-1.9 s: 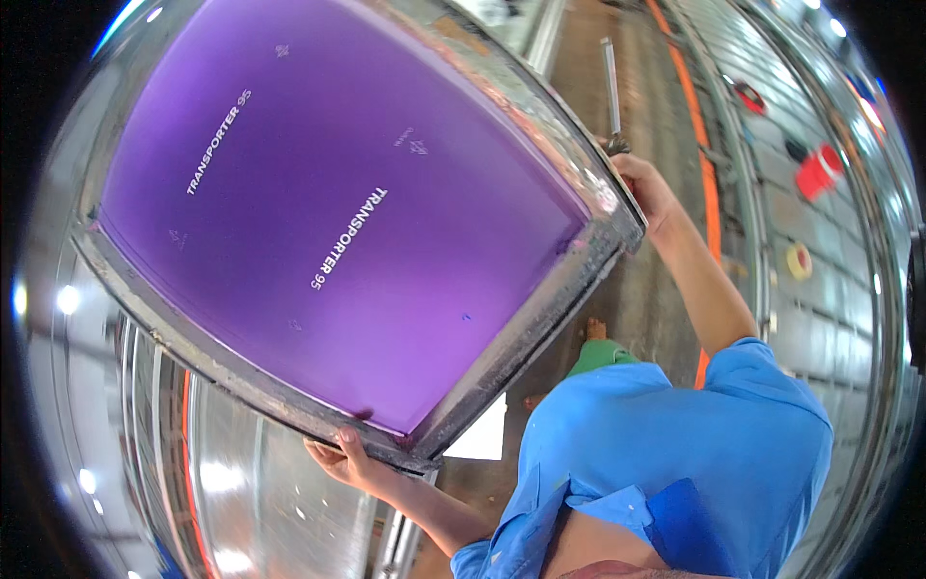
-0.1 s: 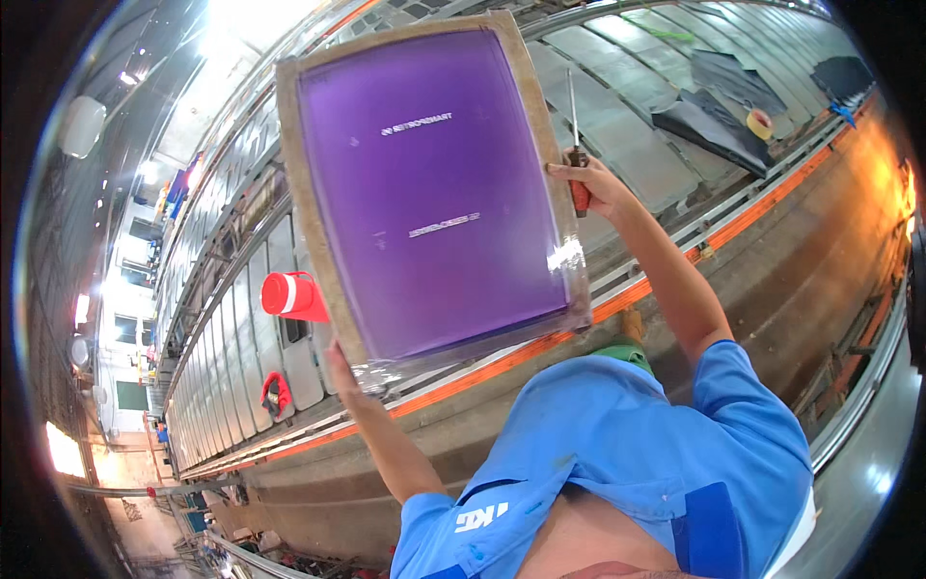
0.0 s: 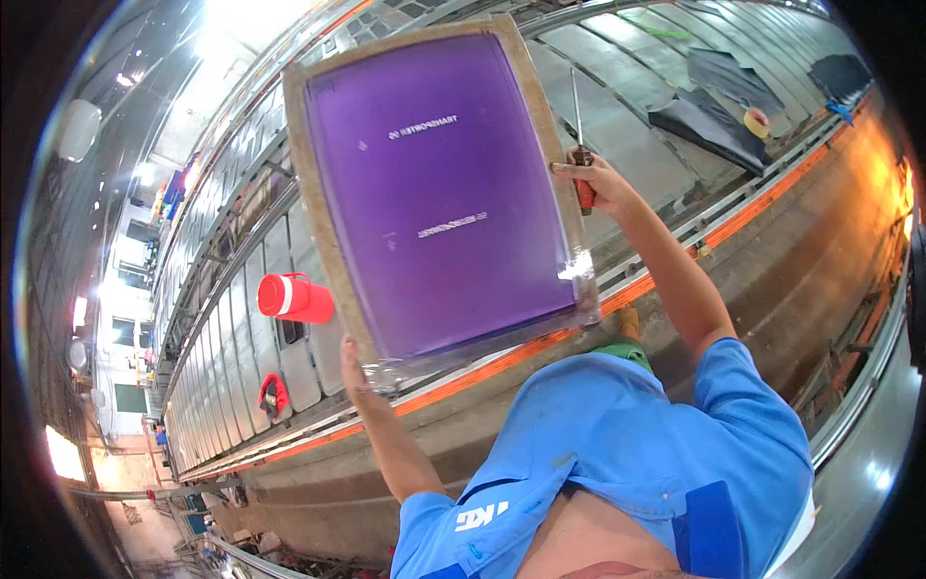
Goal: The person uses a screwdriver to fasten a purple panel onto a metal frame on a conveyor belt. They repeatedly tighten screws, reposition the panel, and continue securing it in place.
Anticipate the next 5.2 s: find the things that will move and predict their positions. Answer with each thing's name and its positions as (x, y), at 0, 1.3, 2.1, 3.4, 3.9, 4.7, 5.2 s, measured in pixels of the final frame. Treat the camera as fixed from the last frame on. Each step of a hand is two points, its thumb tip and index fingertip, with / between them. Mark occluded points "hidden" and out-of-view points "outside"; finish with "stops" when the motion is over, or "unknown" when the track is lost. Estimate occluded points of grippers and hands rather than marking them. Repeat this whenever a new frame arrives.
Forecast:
purple screen-printing frame: (441, 200) (545, 212) (546, 204) (412, 240) (410, 246) (450, 247) (520, 220)
red-handled screwdriver: (582, 156) (609, 161) (648, 186) (530, 279) (509, 287) (555, 247) (631, 220)
left hand: (360, 333)/(361, 329) (487, 289)/(488, 302) (494, 288)/(497, 299) (358, 281)/(335, 271) (357, 281)/(340, 282) (406, 290)/(404, 302) (458, 284)/(464, 293)
right hand: (553, 168)/(564, 164) (597, 174)/(602, 168) (636, 203)/(644, 199) (520, 300)/(528, 296) (505, 312)/(506, 307) (545, 270)/(548, 252) (617, 238)/(627, 232)

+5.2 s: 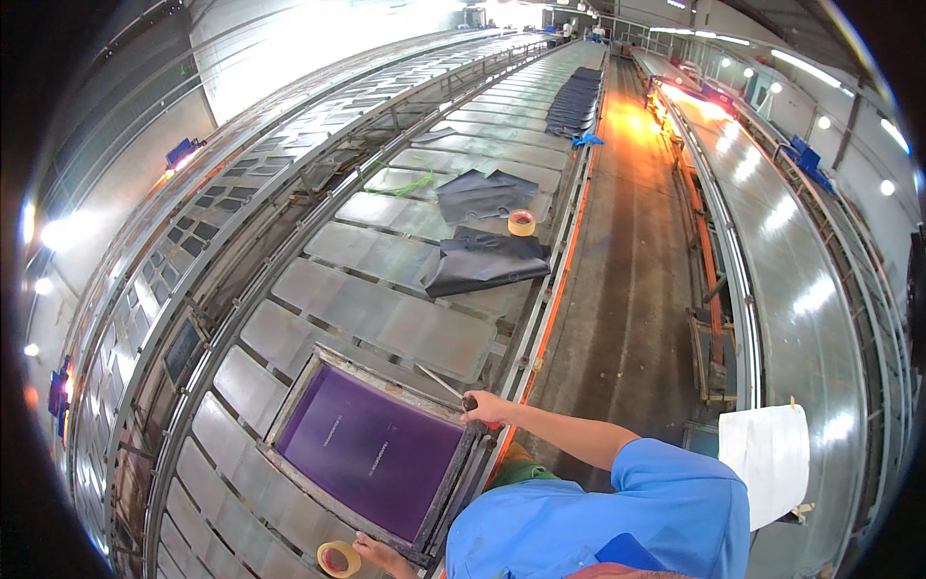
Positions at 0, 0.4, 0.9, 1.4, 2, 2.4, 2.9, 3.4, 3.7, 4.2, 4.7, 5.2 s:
red-handled screwdriver: (462, 398) (478, 393) (482, 330) (589, 328) (779, 333) (807, 330) (839, 326) (556, 356) (523, 437) (511, 451) (547, 438) (472, 460)
small metal screw: hidden hidden hidden hidden hidden (364, 511) (373, 484) (401, 470) (411, 461) (416, 477) (420, 537) hidden
left hand: (356, 533)/(366, 537) (364, 534)/(373, 539) (369, 535)/(377, 545) (369, 545)/(381, 555) (357, 547)/(361, 540) (364, 516)/(365, 506) (370, 493)/(372, 483) (399, 471)/(404, 468) (405, 460)/(412, 452) (408, 478)/(415, 471) (415, 541)/(420, 540) (436, 534)/(444, 536)
right hand: (460, 422)/(465, 409) (471, 412)/(473, 400) (461, 356)/(472, 349) (641, 448)/(668, 334) (838, 503)/(884, 443) unknown

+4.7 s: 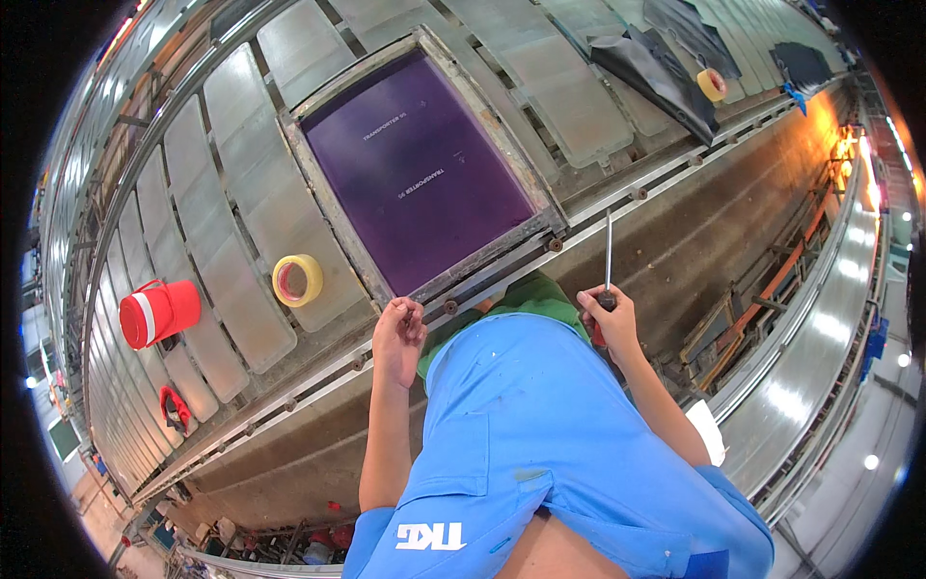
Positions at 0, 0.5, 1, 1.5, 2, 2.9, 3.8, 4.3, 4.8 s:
red-handled screwdriver: (608, 287) (515, 244) (521, 250) (504, 244) (500, 238) (516, 218) (659, 223) (640, 259) (527, 251)
left hand: (402, 305)/(408, 307) (425, 305)/(432, 312) (428, 303)/(430, 304) (431, 255)/(435, 257) (433, 258)/(434, 259) (438, 257)/(436, 256) (440, 253)/(438, 254) (434, 253)/(431, 257) (457, 250)/(467, 254)
right hand: (583, 297)/(585, 300) (538, 243)/(537, 235) (545, 241)/(540, 236) (528, 238)/(530, 236) (526, 246)/(525, 231) (523, 235)/(537, 224) (640, 234)/(643, 239) (615, 263)/(621, 269) (516, 244)/(514, 247)

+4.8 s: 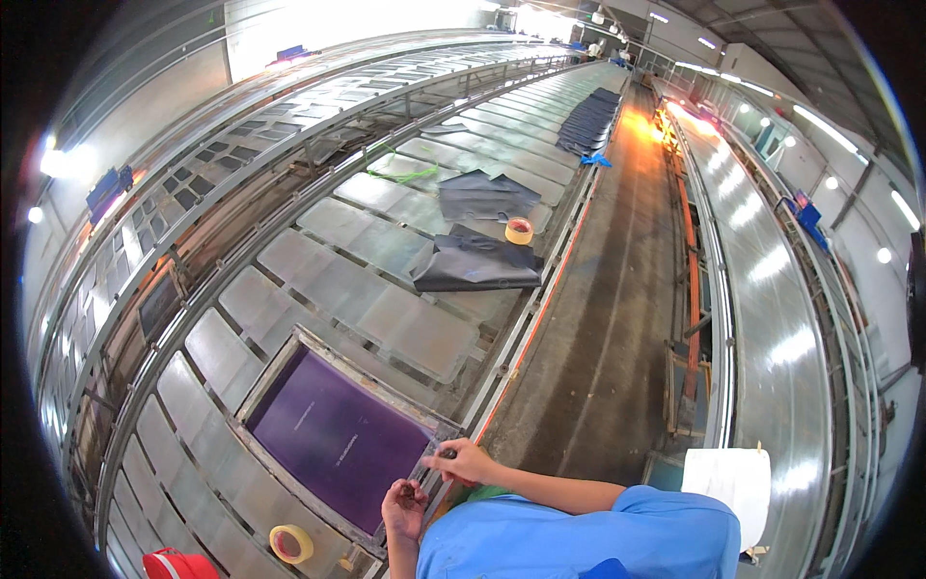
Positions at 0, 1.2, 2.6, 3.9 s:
red-handled screwdriver: (440, 462) (430, 499) (476, 425) (525, 467)
left hand: (396, 484)/(405, 484) (390, 479)/(396, 479) (354, 510)/(359, 497) (441, 458)/(440, 454)
right hand: (428, 462)/(431, 463) (430, 506)/(421, 499) (466, 430)/(460, 430) (517, 477)/(519, 478)

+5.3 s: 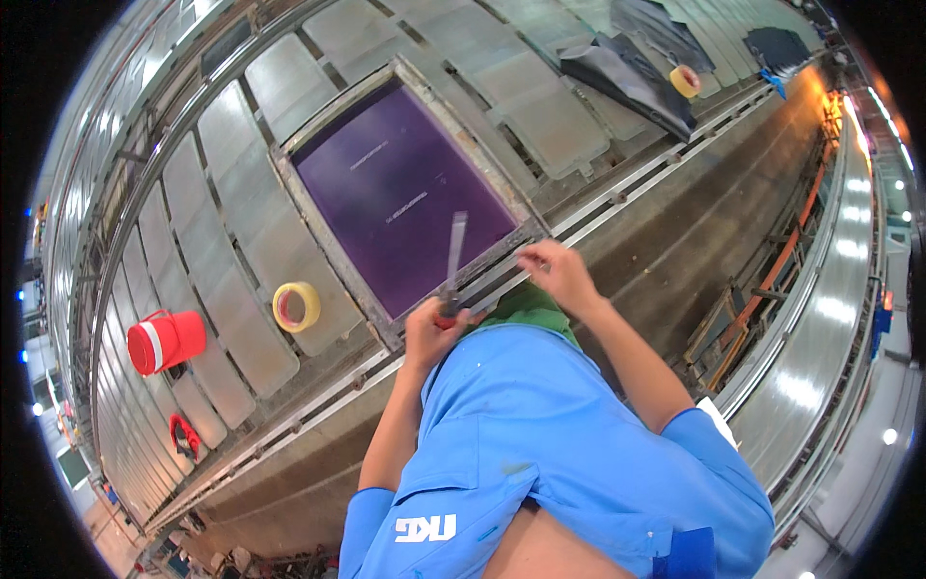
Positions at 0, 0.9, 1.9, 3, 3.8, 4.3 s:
red-handled screwdriver: (450, 289) (360, 311) (363, 309) (359, 306) (365, 305) (358, 315)
left hand: (466, 312)/(452, 312) (381, 311)/(381, 322) (381, 310)/(380, 322) (383, 309)/(376, 309) (384, 307)/(380, 323) (377, 315)/(376, 322)
right hand: (525, 263)/(523, 255) (524, 243)/(528, 239) (524, 241)/(529, 237) (530, 251)/(531, 242) (529, 243)/(532, 237) (520, 249)/(515, 246)

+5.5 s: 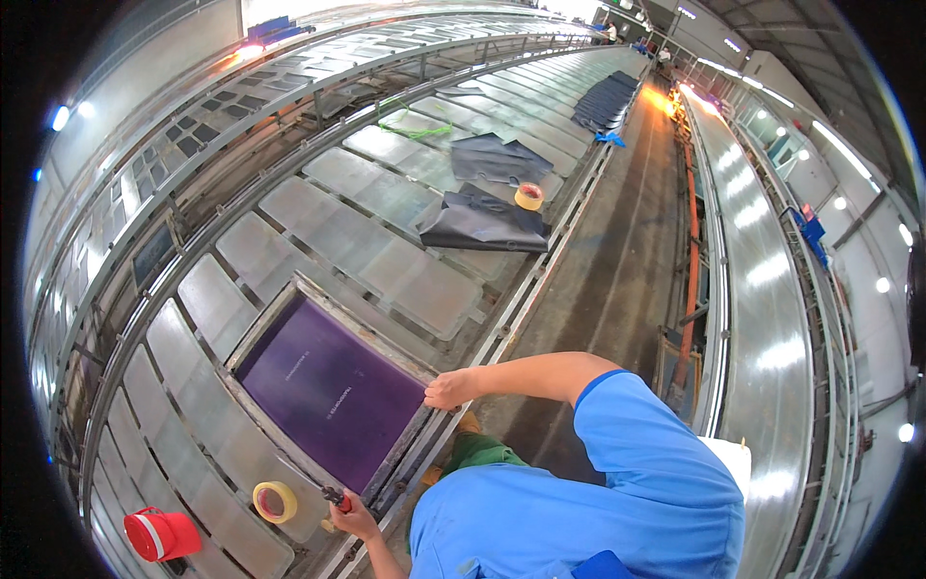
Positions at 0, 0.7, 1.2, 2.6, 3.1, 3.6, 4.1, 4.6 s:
red-handled screwdriver: (324, 491) (323, 491) (325, 490) (326, 482) (316, 500) (292, 484) stops
left hand: (344, 491)/(337, 493) (345, 490)/(341, 496) (346, 490)/(343, 494) (349, 484)/(349, 496) (335, 489)/(336, 507) (317, 483)/(308, 504) (319, 501)/(311, 509) (316, 511)/(312, 503)
right hand: (443, 406)/(439, 399) (449, 412)/(441, 408) (444, 406)/(441, 399) (439, 392)/(438, 389) (448, 408)/(445, 403) (496, 452)/(484, 454) (493, 451)/(481, 457) (483, 418)/(476, 427)

